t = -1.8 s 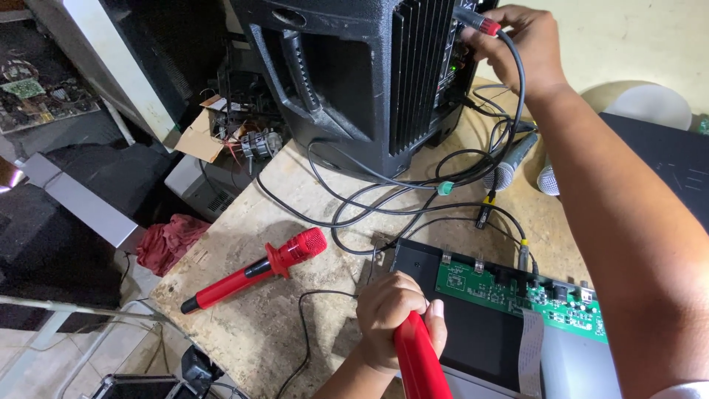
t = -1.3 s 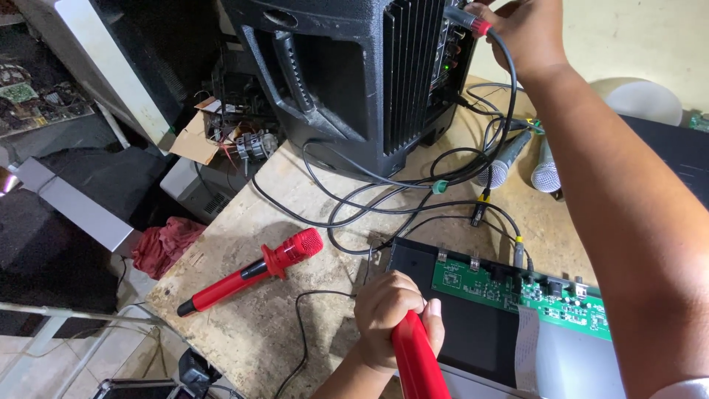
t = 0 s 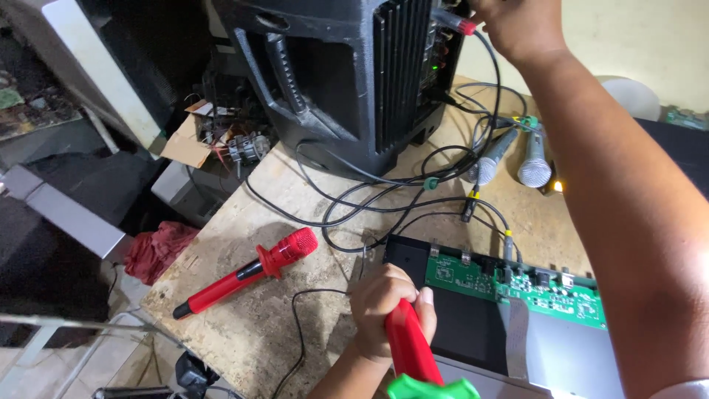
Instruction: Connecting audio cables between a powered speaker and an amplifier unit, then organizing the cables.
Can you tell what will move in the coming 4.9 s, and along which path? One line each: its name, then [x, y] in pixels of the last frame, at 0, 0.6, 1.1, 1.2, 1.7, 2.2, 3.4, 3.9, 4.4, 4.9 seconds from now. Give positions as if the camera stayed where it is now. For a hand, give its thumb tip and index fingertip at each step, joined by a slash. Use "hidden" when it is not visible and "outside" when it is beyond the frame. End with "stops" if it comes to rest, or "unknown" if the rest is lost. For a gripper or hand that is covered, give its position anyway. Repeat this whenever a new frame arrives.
red microphone with green ring: [412, 349] [353, 309] outside outside outside outside hidden hidden outside outside
left hand: [424, 288]/[408, 305] [382, 262]/[373, 284] outside outside outside outside unknown

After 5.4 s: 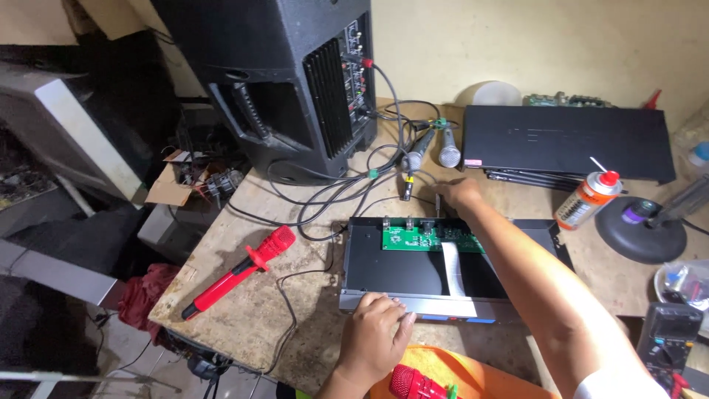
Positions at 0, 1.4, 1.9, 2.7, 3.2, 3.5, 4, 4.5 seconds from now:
left hand: [412, 314]/[406, 308] [253, 219]/[244, 202] [254, 218]/[231, 201] [249, 222]/[216, 208] [250, 223]/[214, 210] [247, 220]/[233, 206] [244, 223]/[216, 211] [220, 235]/[187, 234]
right hand: [428, 186]/[441, 189] [378, 77]/[379, 73] [360, 71]/[370, 81] [361, 49]/[363, 48] [362, 48]/[364, 49] [361, 48]/[364, 48] [363, 45]/[363, 45] [366, 61]/[353, 51]

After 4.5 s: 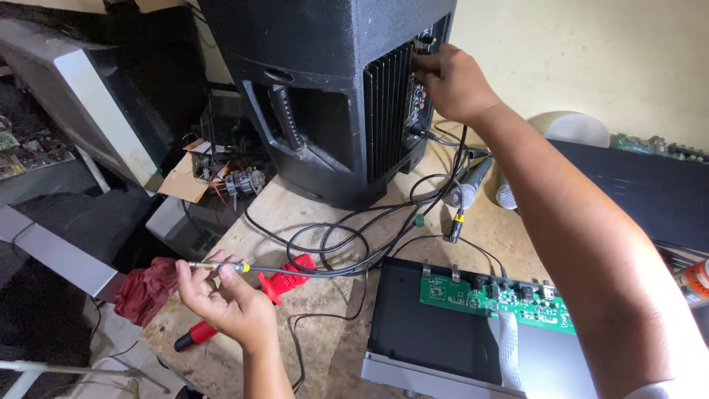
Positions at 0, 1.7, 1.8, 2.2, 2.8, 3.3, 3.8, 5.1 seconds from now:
black audio cable with green tie: [414, 222] outside outside [211, 280] [214, 307] [334, 311] [363, 292] [350, 290]

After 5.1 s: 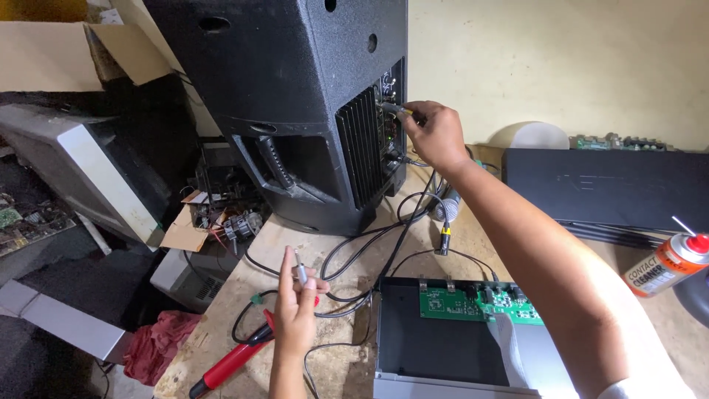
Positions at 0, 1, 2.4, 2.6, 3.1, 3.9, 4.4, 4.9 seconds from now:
black audio cable with green tie: [349, 307] [359, 300] [358, 298] [358, 298] [362, 296] [367, 296] stops
left hand: [308, 282]/[287, 251] [328, 283]/[320, 256] [313, 281]/[317, 257] [314, 283]/[308, 254] [316, 280]/[300, 254] [318, 277]/[300, 256] [314, 279]/[304, 259] [308, 279]/[297, 260]
right hand: [401, 114]/[403, 107] [391, 108]/[398, 119] [392, 123]/[399, 123] [391, 118]/[398, 123] [392, 117]/[397, 123] [395, 109]/[395, 100] [391, 98]/[392, 93] [390, 94]/[390, 96]

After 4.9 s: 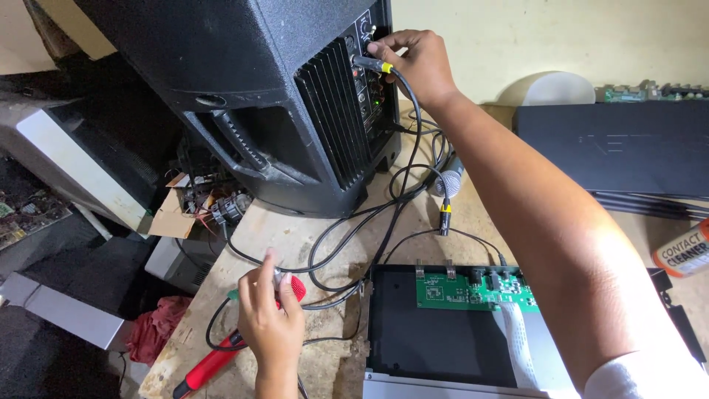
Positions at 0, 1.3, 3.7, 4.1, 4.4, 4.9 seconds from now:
left hand: [284, 276]/[268, 256] [227, 295]/[195, 283] unknown
right hand: [369, 47]/[370, 50] [368, 63]/[354, 52] unknown

